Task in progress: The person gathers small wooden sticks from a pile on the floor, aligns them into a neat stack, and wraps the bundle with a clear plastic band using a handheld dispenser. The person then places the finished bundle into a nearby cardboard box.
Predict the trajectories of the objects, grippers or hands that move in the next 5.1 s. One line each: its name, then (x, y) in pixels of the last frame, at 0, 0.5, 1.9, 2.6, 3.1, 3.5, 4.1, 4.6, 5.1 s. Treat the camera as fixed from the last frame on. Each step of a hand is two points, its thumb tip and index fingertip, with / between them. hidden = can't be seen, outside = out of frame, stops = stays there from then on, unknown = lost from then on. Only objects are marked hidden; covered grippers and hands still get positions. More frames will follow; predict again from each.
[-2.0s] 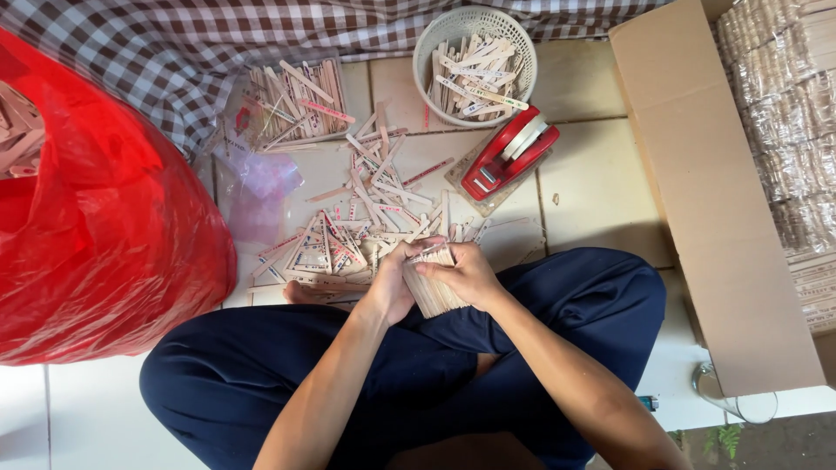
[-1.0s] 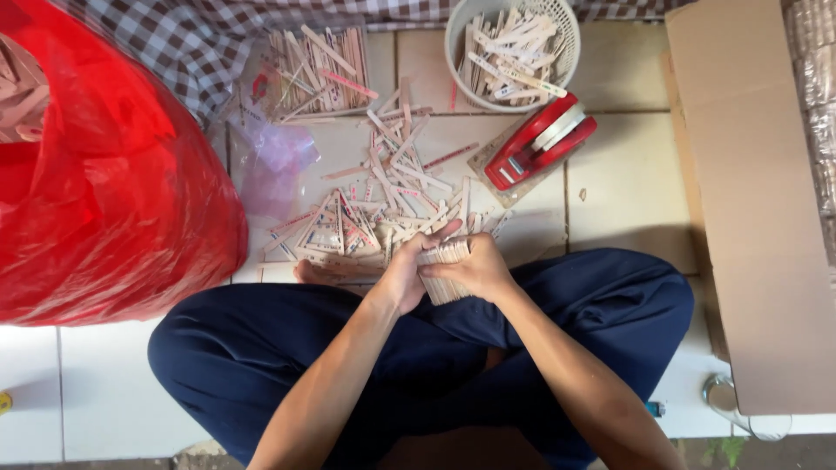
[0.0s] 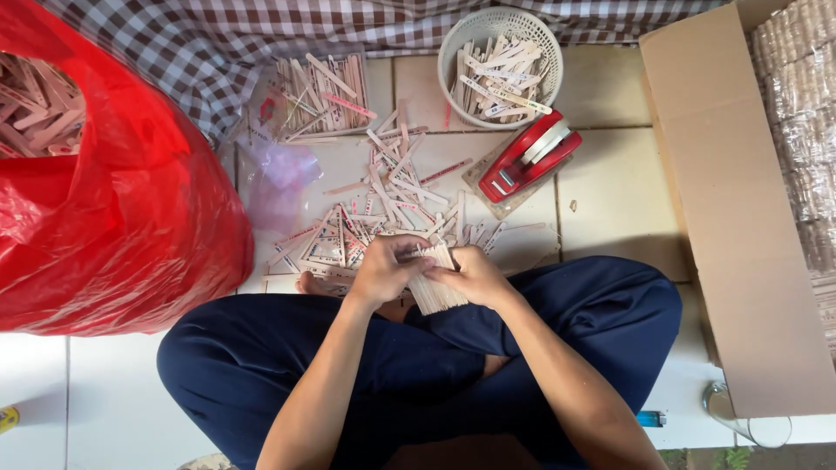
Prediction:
bundle of wooden sticks in clear plastic: (436, 279) (461, 239) (438, 277) (437, 278) (433, 281) (426, 284) (429, 286) (432, 282) (431, 279)
left hand: (438, 264)/(436, 249) (397, 222)/(411, 212) (393, 210)/(432, 234) (392, 208)/(443, 259) (370, 210)/(405, 265) (355, 210)/(394, 258) (334, 222)/(392, 257) (362, 213)/(411, 254) (366, 212)/(411, 257)
right hand: (424, 272)/(443, 282) (457, 233)/(471, 226) (429, 271)/(448, 261) (426, 268)/(451, 258) (414, 272)/(439, 265) (408, 276)/(432, 269) (416, 277)/(440, 270) (417, 271)/(441, 265) (414, 268)/(441, 262)

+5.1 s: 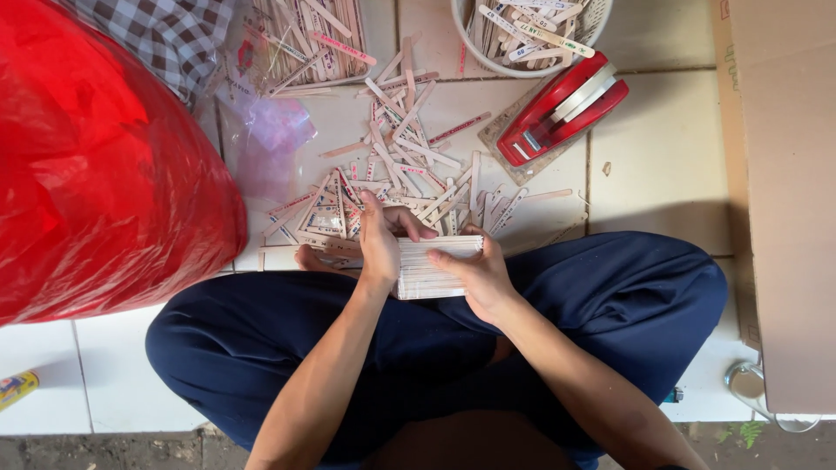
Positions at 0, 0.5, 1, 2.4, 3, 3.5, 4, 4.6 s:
bundle of wooden sticks in clear plastic: (438, 266) (452, 252) (431, 240) (401, 221) (426, 213) (437, 222) (450, 231) (452, 253)
left hand: (363, 191)/(416, 241) (355, 183)/(420, 211) (421, 209)/(422, 197) (400, 210)/(395, 194) (414, 202)/(405, 191) (421, 192)/(405, 184) (431, 195)/(430, 187) (428, 213)/(419, 200)
right hand: (419, 253)/(450, 246) (442, 239)/(468, 235) (436, 277)/(441, 233) (534, 120)/(538, 139) (466, 164)/(478, 165) (460, 202)/(551, 158) (480, 198)/(539, 149) (464, 211)/(492, 166)

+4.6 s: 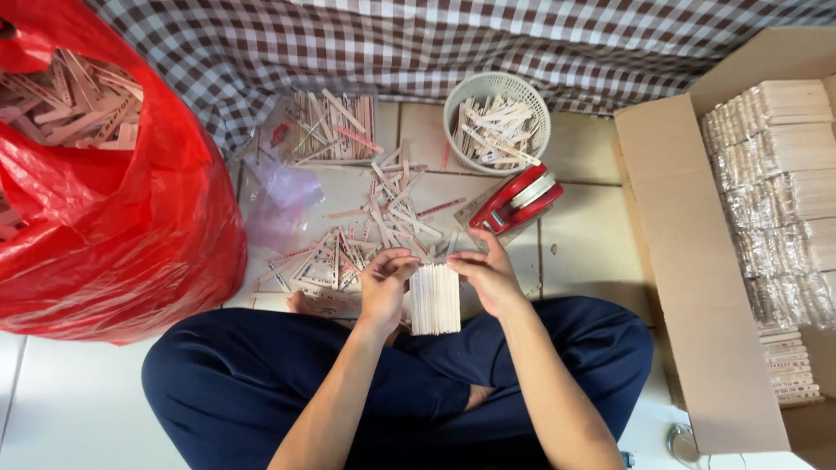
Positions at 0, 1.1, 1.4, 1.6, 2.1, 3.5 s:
bundle of wooden sticks in clear plastic: (435, 299) (450, 306) stops
left hand: (418, 262)/(411, 252) (438, 272)/(431, 268) (438, 273)/(439, 273) (439, 276)/(441, 274) (440, 281)/(442, 278) (438, 287)/(453, 281)
right hand: (447, 262)/(469, 231) (465, 283)/(462, 249) (470, 284)/(465, 257) (469, 291)/(467, 255) (461, 287)/(479, 238) (448, 302)/(483, 294)

